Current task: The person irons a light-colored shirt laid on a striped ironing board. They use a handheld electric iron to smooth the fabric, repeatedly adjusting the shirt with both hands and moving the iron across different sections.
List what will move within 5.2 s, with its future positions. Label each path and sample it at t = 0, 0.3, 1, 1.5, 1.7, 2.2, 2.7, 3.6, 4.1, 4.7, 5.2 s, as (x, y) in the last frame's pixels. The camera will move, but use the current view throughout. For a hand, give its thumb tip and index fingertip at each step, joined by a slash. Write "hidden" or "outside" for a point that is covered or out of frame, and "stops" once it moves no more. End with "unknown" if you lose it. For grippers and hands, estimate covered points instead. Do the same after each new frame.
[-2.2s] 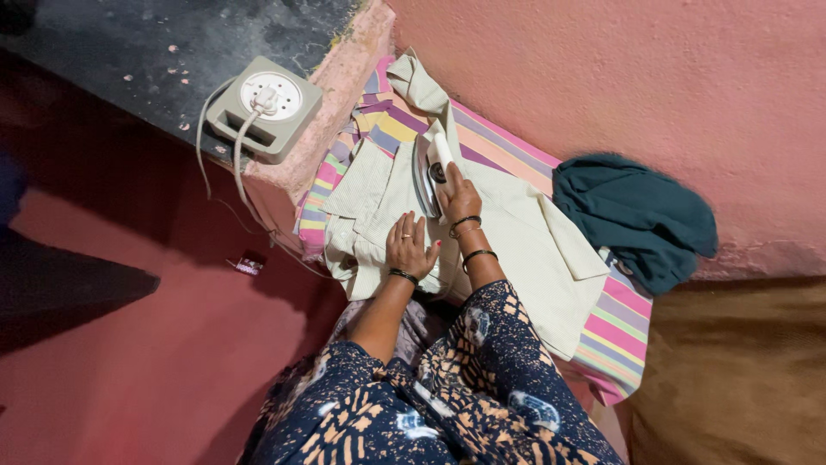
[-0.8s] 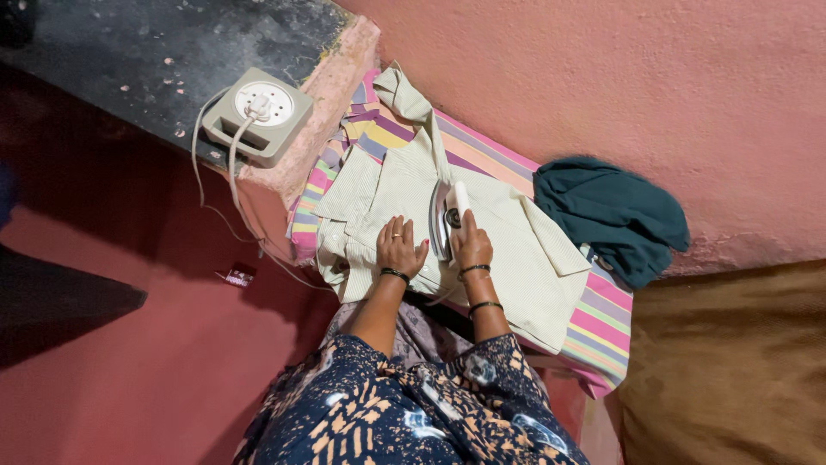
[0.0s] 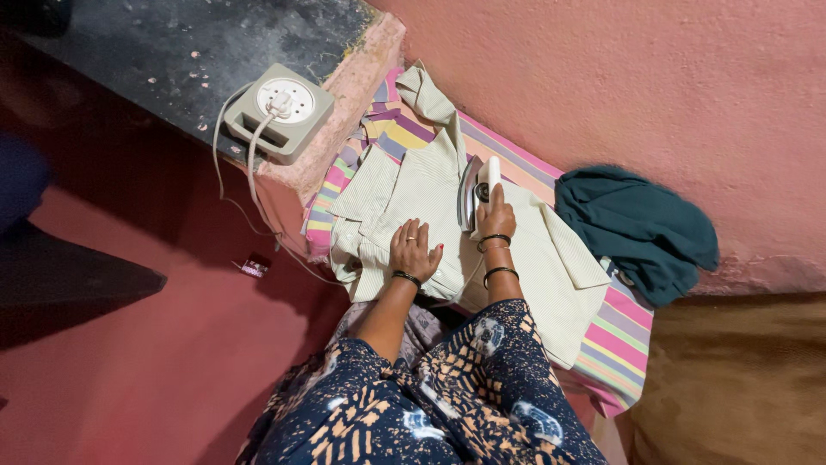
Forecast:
white electric iron: (479, 191) (482, 197) (513, 213) (514, 234) (531, 254) (574, 311) (534, 297) (485, 269) (541, 299) (579, 300) (580, 315)
left hand: (440, 245)/(424, 223) (439, 245)/(425, 224) (439, 247)/(424, 225) (438, 248)/(424, 228) (437, 249)/(422, 229) (436, 249)/(422, 230) (438, 249)/(424, 229) (441, 251)/(427, 228) (420, 251)/(404, 231) stops
right hand: (479, 207)/(501, 180) (485, 213)/(505, 185) (511, 223)/(533, 198) (515, 249)/(536, 223) (531, 268)/(556, 243) (568, 326)/(603, 307) (542, 322)/(560, 295) (496, 284)/(513, 261) (545, 314)/(570, 296) (580, 315)/(607, 302) (577, 328)/(606, 318)

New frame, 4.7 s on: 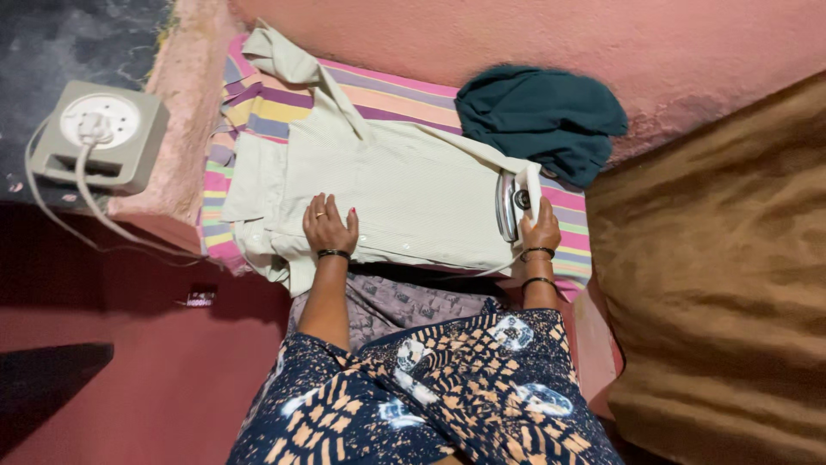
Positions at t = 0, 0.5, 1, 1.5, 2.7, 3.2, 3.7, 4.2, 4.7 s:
white electric iron: (518, 200) (529, 210) (554, 206) (563, 198) (576, 196) stops
pale green button-up shirt: (382, 194) (382, 194) (382, 194) (382, 194) (382, 194) (382, 194) (396, 193) (403, 193) (404, 193)
left hand: (351, 210)/(330, 195) (348, 209)/(328, 195) (348, 208)/(328, 193) (350, 208)/(330, 192) (345, 157)/(332, 145) (330, 90)/(305, 75) (352, 141)/(351, 146) (327, 142)/(323, 139) (384, 89)/(382, 93)
right hand: (524, 213)/(544, 191) (526, 227)/(548, 206) (547, 224)/(576, 208) (555, 215)/(582, 192) (438, 196)/(458, 180) stops

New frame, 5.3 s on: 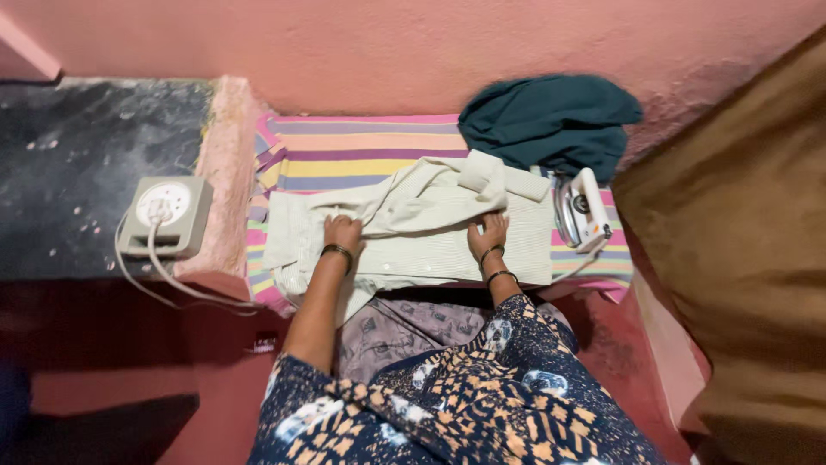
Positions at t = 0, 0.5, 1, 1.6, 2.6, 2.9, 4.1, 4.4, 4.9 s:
left hand: (364, 244)/(359, 228) (363, 249)/(359, 230) (368, 255)/(362, 239) (364, 256)/(358, 240) (364, 254)/(355, 238) (363, 251)/(355, 236) (439, 277)/(429, 270) (373, 224)/(401, 218) (312, 186)/(333, 171)
right hand: (469, 221)/(478, 208) (483, 180)/(478, 160) (543, 208)/(547, 206) (514, 287)/(517, 281) (558, 225)/(558, 221) (546, 226)/(549, 213) (588, 266)/(586, 257) (600, 267)/(599, 260) (569, 214)/(567, 206)

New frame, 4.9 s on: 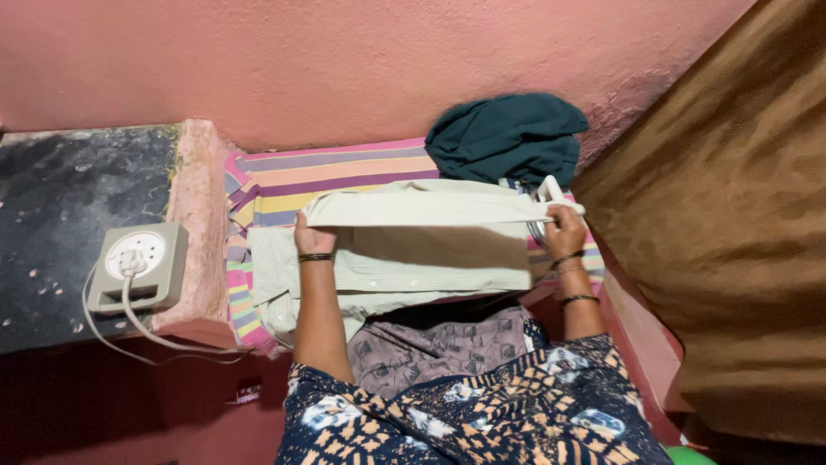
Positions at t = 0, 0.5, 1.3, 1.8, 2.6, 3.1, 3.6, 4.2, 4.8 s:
left hand: (295, 208)/(316, 191) (287, 232)/(306, 217) (375, 236)/(345, 222) (388, 253)/(359, 228) (351, 225)/(347, 205) (393, 226)/(379, 204) (414, 253)/(400, 224) (356, 257)/(331, 243) (358, 258)/(343, 254)
right hand: (551, 220)/(549, 213) (509, 259)/(504, 253) (471, 263)/(478, 240) (469, 265)/(478, 239) (465, 265)/(474, 238) (464, 264)/(473, 238) (462, 265)/(471, 239) (462, 265)/(471, 239) (534, 218)/(546, 200)

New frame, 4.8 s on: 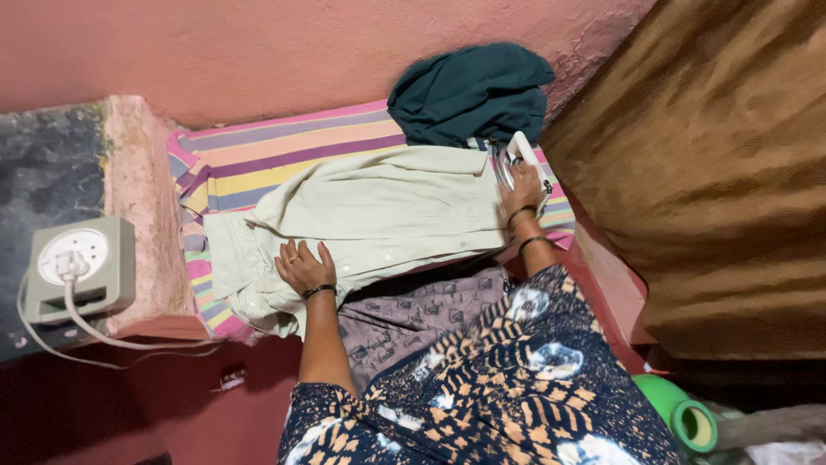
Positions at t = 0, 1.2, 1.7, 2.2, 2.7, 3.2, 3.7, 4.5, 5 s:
white electric iron: (519, 168) (490, 182) (449, 216) (419, 222) (390, 223) (431, 212) (455, 209) (424, 236) (453, 222)
right hand: (499, 183)/(511, 163) (521, 189)/(523, 170) (479, 213)/(476, 195) (456, 217)/(447, 199) (425, 217)/(408, 197) (465, 209)/(451, 186) (486, 208)/(475, 184) (461, 227)/(445, 210) (488, 216)/(481, 196)

